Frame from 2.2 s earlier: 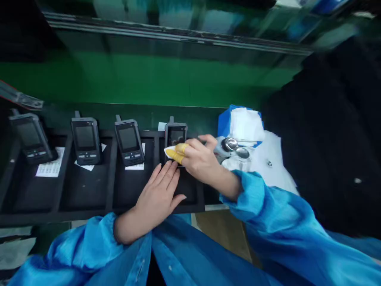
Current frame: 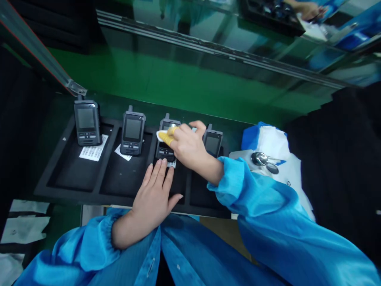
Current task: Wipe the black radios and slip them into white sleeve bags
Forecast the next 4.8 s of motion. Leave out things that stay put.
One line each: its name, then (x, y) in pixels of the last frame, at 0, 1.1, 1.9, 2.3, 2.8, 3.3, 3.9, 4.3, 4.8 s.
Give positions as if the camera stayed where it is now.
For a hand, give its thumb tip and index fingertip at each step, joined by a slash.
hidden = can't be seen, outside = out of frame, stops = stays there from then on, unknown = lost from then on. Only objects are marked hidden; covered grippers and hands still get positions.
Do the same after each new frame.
small white wiping cloth: (161, 136) (160, 155) (123, 135) (141, 136) (133, 133) (97, 114) (83, 108) (87, 118) (102, 134)
left hand: (180, 191)/(172, 166) (175, 189)/(171, 171) (131, 172)/(136, 157) (132, 172)/(135, 156) (133, 172)/(134, 153) (96, 161)/(97, 148) (104, 161)/(103, 148) (103, 162)/(104, 150) (105, 162)/(102, 147)
right hand: (168, 139)/(164, 142) (168, 161)/(163, 163) (126, 136)/(130, 138) (146, 142)/(144, 144) (138, 135)/(137, 140) (104, 114)/(102, 120) (84, 111)/(92, 118) (90, 122)/(97, 128) (109, 139)/(107, 142)

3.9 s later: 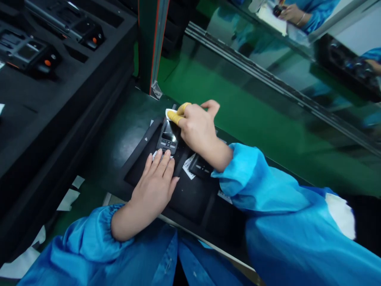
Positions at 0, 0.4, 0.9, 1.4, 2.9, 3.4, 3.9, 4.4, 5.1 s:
small white wiping cloth: (170, 114) (169, 124) (172, 142) (175, 138) (321, 256) (267, 242) stops
black radio: (283, 196) (283, 196) (283, 196) (283, 196) (283, 196) (283, 196) (283, 196) (283, 196) (305, 215)
white sleeve bag: (348, 265) (348, 265) (348, 265) (348, 265) (348, 265) (356, 270) (373, 285) (273, 250) (286, 276)
right hand: (175, 119)/(170, 124) (175, 131)/(170, 135) (181, 151)/(172, 151) (183, 143)/(173, 142) (321, 275)/(307, 261) (359, 283)/(363, 273) outside (282, 257)/(275, 247) (337, 203)/(331, 201)

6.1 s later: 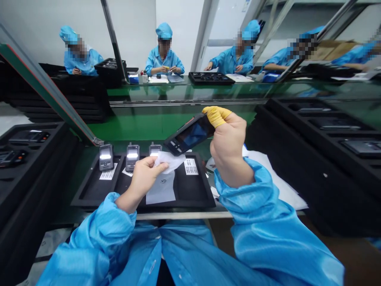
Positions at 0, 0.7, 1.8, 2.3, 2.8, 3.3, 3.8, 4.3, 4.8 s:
black radio: (190, 134) (185, 141) (197, 169) hidden hidden hidden hidden hidden hidden
black radio: (156, 150) (156, 150) (156, 150) (156, 150) (156, 150) (156, 150) (158, 156) (161, 129) (166, 138)
white sleeve bag: (163, 180) (166, 176) (204, 159) (186, 170) stops
white sleeve bag: (280, 183) (280, 183) (280, 183) (261, 163) (245, 147) (138, 166) (123, 178) (134, 181) (140, 181)
left hand: (171, 162)/(166, 163) (170, 157)/(169, 158) (203, 124)/(199, 131) (184, 139)/(180, 143) (212, 151)/(202, 149) (140, 155)/(137, 153) (132, 161)/(129, 164) (151, 163)/(145, 159) (148, 160)/(143, 165)
right hand: (205, 108)/(203, 110) (192, 115)/(192, 119) (257, 131)/(254, 131) unknown

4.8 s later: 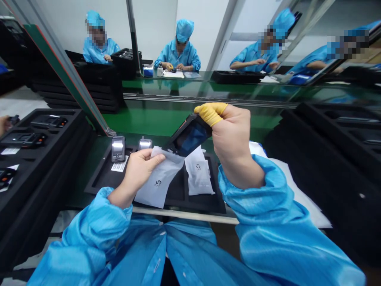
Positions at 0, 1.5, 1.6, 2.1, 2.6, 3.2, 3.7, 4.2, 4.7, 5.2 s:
black radio: (145, 145) (145, 145) (145, 145) (145, 145) (145, 145) (145, 145) (144, 152) (145, 117) (154, 124) (154, 131)
white sleeve bag: (159, 178) (176, 166) (173, 167) (170, 173) stops
white sleeve bag: (295, 189) (295, 189) (295, 189) (283, 183) (293, 187) (170, 164) (119, 166) (122, 166) (129, 164) (136, 165)
left hand: (166, 157)/(159, 161) (183, 152)/(173, 148) (181, 157)/(172, 151) (199, 177)/(198, 164) (204, 176)/(203, 165) (165, 141)/(163, 142) (126, 154)/(122, 154) (136, 156)/(134, 155) (143, 157)/(139, 156) (145, 154)/(143, 156)
right hand: (201, 102)/(196, 109) (173, 155)/(175, 146) (178, 156)/(179, 146) (298, 165)/(298, 166) (303, 165)/(298, 164) (174, 166)/(172, 168) (138, 137)/(141, 138) (158, 88)/(157, 89) (166, 95)/(168, 96) (161, 102)/(160, 105)

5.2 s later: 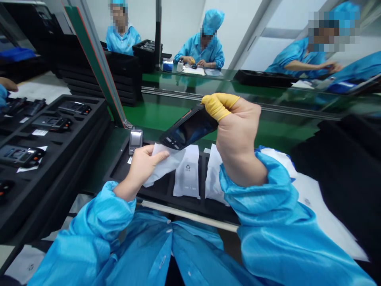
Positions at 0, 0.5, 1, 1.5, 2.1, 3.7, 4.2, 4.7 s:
black radio: (190, 129) (195, 134) (197, 128) (196, 131) (188, 141) hidden hidden hidden
white sleeve bag: (163, 162) (161, 161) (172, 160) (175, 157) (177, 157) (158, 161) (157, 165) (157, 165)
white sleeve bag: (321, 211) (321, 211) (321, 211) (321, 211) (321, 211) (321, 211) (319, 208) (331, 202)
left hand: (171, 152)/(166, 153) (173, 147)/(167, 140) (178, 151)/(178, 145) (181, 151)/(176, 143) (178, 138)/(183, 143) (175, 163)/(166, 155) unknown
right hand: (204, 97)/(199, 100) (202, 103)/(201, 106) (203, 93)/(201, 100) (198, 99)/(197, 105) (182, 118)/(182, 120) (262, 103)/(257, 101) (345, 196)/(349, 193) (361, 178)/(355, 183)

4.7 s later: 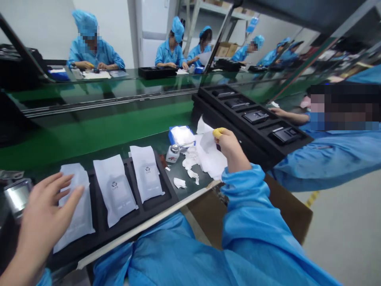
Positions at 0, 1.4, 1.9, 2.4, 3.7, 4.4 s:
black radio: (19, 199) (19, 199) outside outside outside hidden
white sleeve bag: (209, 149) outside outside outside outside outside
left hand: (87, 191)/(85, 178) outside outside outside outside outside
right hand: (210, 130)/(210, 133) (21, 188)/(24, 180) unknown

